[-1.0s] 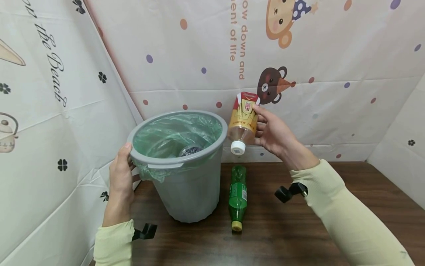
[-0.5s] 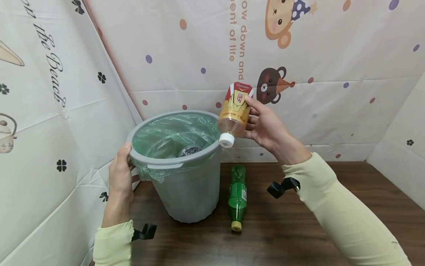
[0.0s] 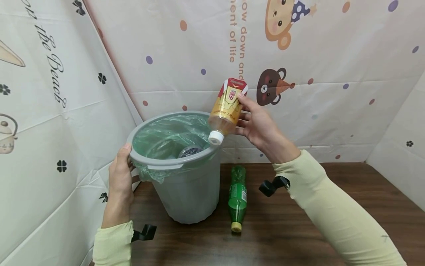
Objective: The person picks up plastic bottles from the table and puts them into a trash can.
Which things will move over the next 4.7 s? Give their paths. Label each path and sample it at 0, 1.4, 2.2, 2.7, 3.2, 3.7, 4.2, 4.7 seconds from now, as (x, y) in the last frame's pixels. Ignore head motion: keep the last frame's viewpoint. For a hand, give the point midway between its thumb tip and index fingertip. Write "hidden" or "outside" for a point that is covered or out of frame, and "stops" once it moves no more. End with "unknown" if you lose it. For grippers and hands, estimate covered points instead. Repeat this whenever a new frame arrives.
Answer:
clear bottle with red and yellow label and white cap: (226, 109) (206, 106) (187, 123) (181, 147) stops
right hand: (238, 97) (212, 96) (209, 99) (209, 101) (211, 103) (229, 102) (243, 106) (248, 117)

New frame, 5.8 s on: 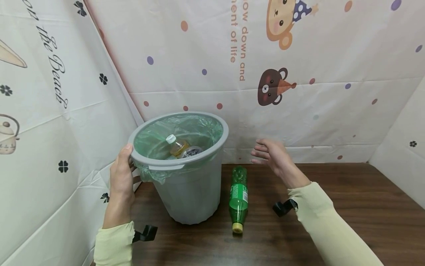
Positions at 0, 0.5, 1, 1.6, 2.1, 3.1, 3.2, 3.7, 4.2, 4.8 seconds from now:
right hand: (261, 140) (261, 151) (260, 160) (253, 172) (251, 176) (240, 178) (240, 179) (241, 179) (243, 178) (245, 174)

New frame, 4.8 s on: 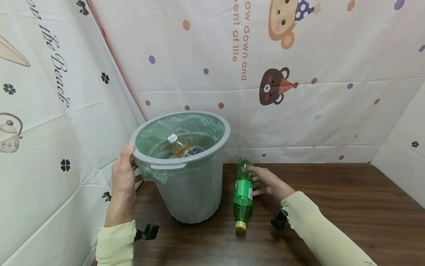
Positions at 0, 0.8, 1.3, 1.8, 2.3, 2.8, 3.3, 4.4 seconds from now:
green plastic bottle with yellow cap: (243, 194) (246, 182) (247, 172) (247, 166) (246, 159) (245, 148) (242, 137) (227, 119)
right hand: (246, 174) (252, 160) (256, 147) (257, 140) (256, 133) (254, 123) (253, 113) (247, 101)

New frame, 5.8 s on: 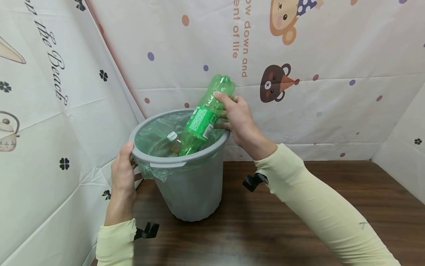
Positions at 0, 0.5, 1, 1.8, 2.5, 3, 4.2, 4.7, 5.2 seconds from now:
green plastic bottle with yellow cap: (201, 122) (199, 128) (195, 129) (179, 135) (183, 141) (184, 142) (181, 148) (189, 148) (193, 148)
right hand: (221, 93) (213, 96) (208, 91) (198, 101) (188, 113) (188, 120) (179, 138) (190, 143) unknown

